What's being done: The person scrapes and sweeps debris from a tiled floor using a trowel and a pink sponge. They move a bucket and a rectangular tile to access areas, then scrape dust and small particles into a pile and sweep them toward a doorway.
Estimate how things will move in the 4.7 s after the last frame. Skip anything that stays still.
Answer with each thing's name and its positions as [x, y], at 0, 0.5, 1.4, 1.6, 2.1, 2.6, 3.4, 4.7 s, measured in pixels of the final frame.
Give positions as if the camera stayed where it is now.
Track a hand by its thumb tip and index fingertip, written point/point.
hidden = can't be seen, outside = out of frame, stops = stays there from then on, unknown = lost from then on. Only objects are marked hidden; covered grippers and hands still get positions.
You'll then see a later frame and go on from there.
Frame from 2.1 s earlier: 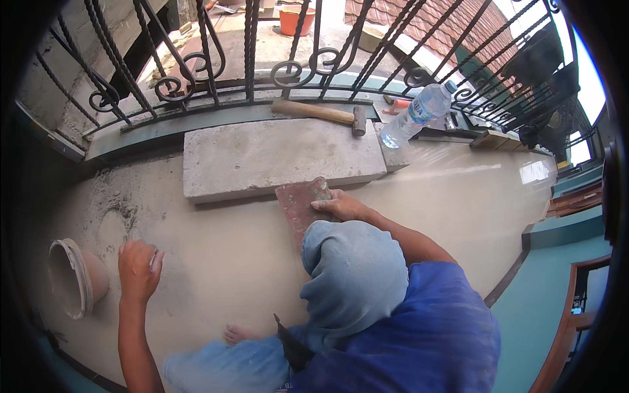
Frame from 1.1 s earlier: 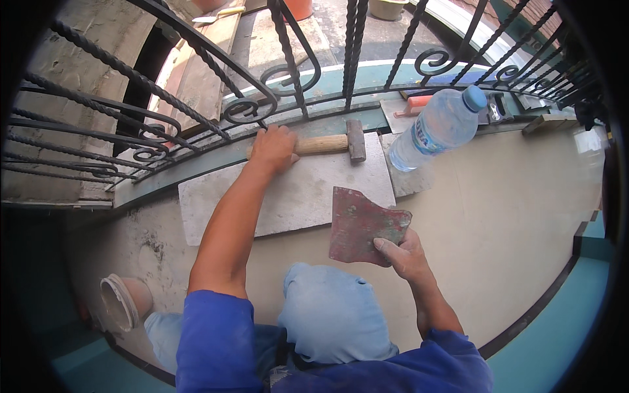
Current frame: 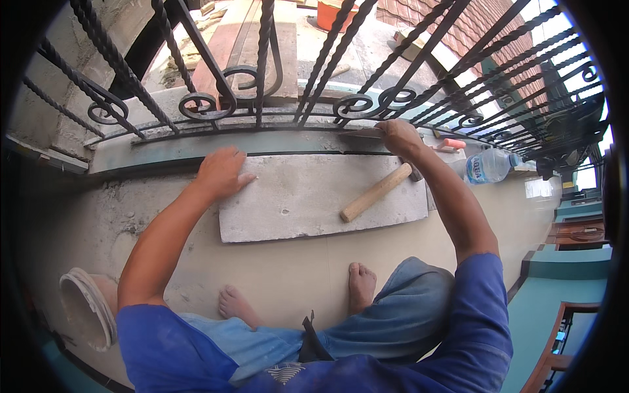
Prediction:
red plastic scraper: [364, 135] [368, 137] [316, 158] [322, 163] [339, 161] [318, 166] [240, 164] [217, 173]
rectangular light grey concrete block: [324, 195] [323, 212] [312, 212] [313, 214] [305, 220] stops
left hand: [248, 181]/[241, 159] [249, 205]/[239, 187] [241, 213]/[228, 176] [241, 214]/[227, 181] [231, 215]/[222, 185] [179, 278]/[166, 266] [183, 276]/[169, 263] [187, 273]/[171, 262]
right hand: [385, 133]/[375, 131] [388, 139]/[382, 133] [331, 158]/[333, 156] [337, 166]/[337, 161] [364, 162]/[354, 158] [336, 164]/[329, 162] [254, 162]/[252, 160] [228, 174]/[227, 167]

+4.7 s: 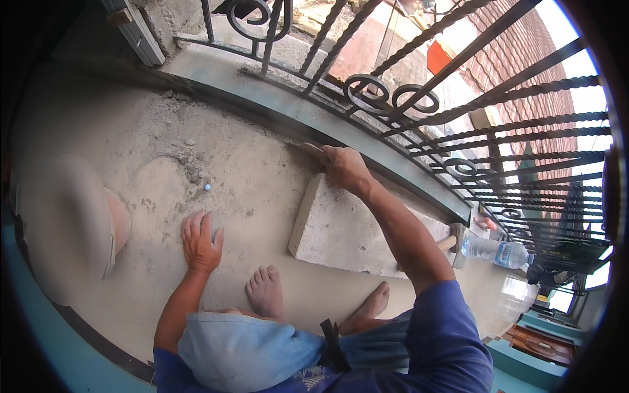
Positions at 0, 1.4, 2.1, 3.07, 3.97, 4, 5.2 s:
red plastic scraper: [313, 151] [253, 157] [363, 164] [303, 159] [313, 193] [310, 193] [270, 218]
rectangular light grey concrete block: [364, 232] [364, 232] [364, 232] [364, 232] [385, 225] [384, 224] [365, 220]
left hand: [219, 233]/[208, 214] [219, 233]/[210, 216] [217, 232]/[209, 216] [225, 232]/[208, 210] [305, 204]/[308, 189] [304, 200]/[307, 185] [258, 206]/[257, 198]
right hand: [326, 160]/[324, 152] [264, 162]/[267, 165] [380, 164]/[375, 159] [307, 172]/[306, 151] [319, 255]/[297, 240] [320, 254]/[299, 238] [285, 255]/[278, 229]

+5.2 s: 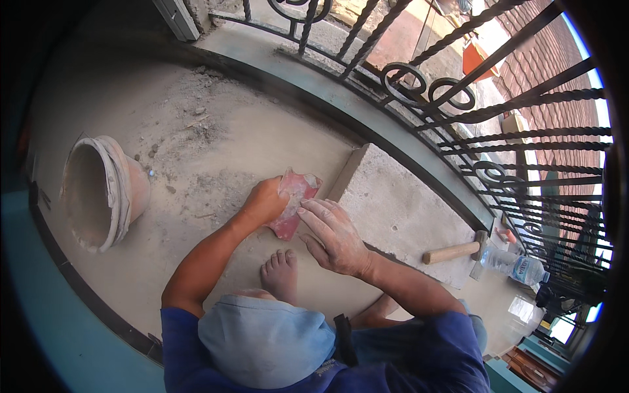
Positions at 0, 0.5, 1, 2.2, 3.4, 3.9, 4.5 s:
red plastic scraper: [294, 201] [246, 171] [325, 106] [316, 111] [260, 100] [272, 120] [277, 124]
left hand: [283, 187]/[283, 180] [239, 165]/[241, 163] [308, 210]/[312, 173] [237, 330]/[223, 293] [244, 303]/[245, 289] [250, 295]/[243, 271] [247, 316]/[233, 279]
right hand: [306, 239]/[302, 211] [272, 207]/[283, 174] [340, 112]/[335, 105] [324, 111]/[324, 109] [275, 113]/[274, 109] [287, 134]/[281, 126] [281, 142]/[278, 133]

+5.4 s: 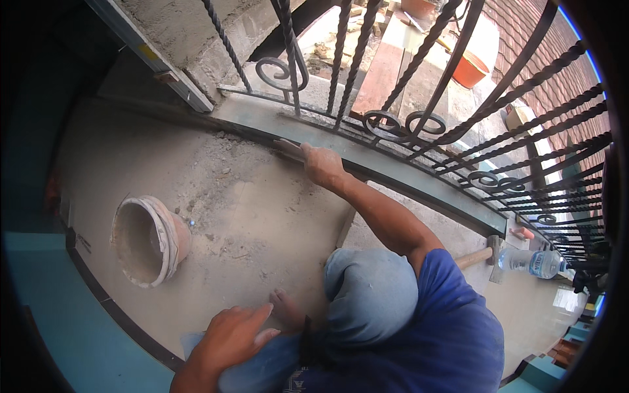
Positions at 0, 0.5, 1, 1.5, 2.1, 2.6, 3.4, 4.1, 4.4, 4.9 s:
red plastic scraper: [290, 149] [275, 149] [252, 136] [249, 140] [199, 210] [182, 209] hidden hidden hidden hidden
left hand: [275, 335]/[266, 310] [280, 338]/[276, 311] [285, 337]/[284, 309] [288, 340]/[286, 313] [219, 249]/[201, 227] [172, 219]/[175, 205] unknown
right hand: [310, 158]/[306, 153] [291, 150]/[286, 147] [266, 138]/[267, 138] [268, 143]/[265, 139] [221, 221]/[215, 209] [221, 198]/[194, 148] unknown

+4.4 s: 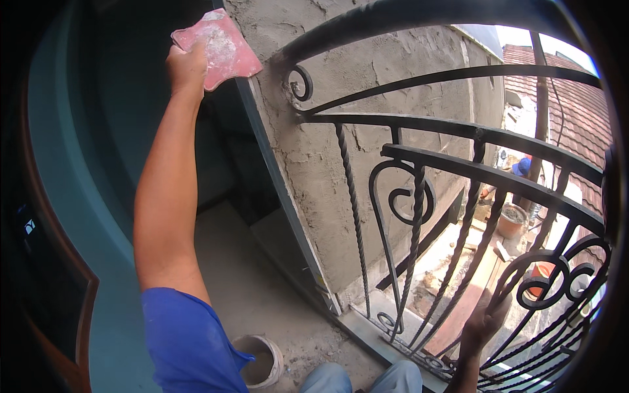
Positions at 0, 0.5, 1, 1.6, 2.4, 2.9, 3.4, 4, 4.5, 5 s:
red plastic scraper: [220, 50] [223, 33] [224, 32] [232, 30] [241, 85] [247, 115] [226, 60] [259, 138] [274, 174] [223, 88]
left hand: [203, 38]/[196, 43] [202, 22]/[191, 27] [206, 19]/[197, 20] [215, 16]/[207, 15] [231, 65]/[227, 58] [237, 98]/[232, 91] [214, 43]/[209, 38] [248, 124]/[241, 112] [267, 162]/[263, 151] [212, 68]/[207, 62]

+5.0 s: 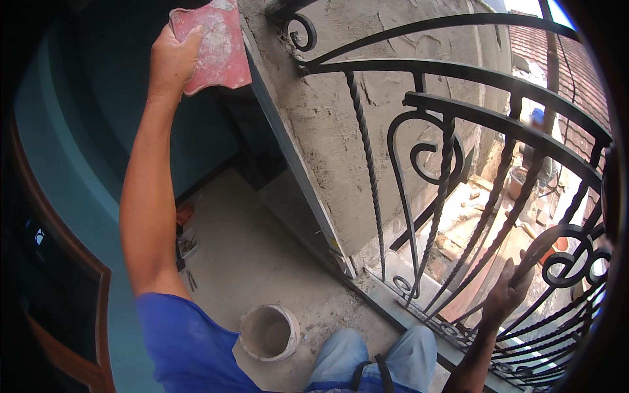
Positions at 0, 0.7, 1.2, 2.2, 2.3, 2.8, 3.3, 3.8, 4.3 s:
red plastic scraper: [213, 48] [258, 87] [262, 105] [248, 99] [255, 108] [295, 170] [235, 43] [261, 78] [292, 143]
left hand: [199, 28]/[193, 24] [248, 69]/[242, 57] [250, 91]/[245, 77] [238, 84]/[232, 73] [243, 88]/[237, 76] [288, 160]/[281, 150] [218, 23]/[208, 18] [249, 63]/[239, 54] [283, 133]/[277, 123]

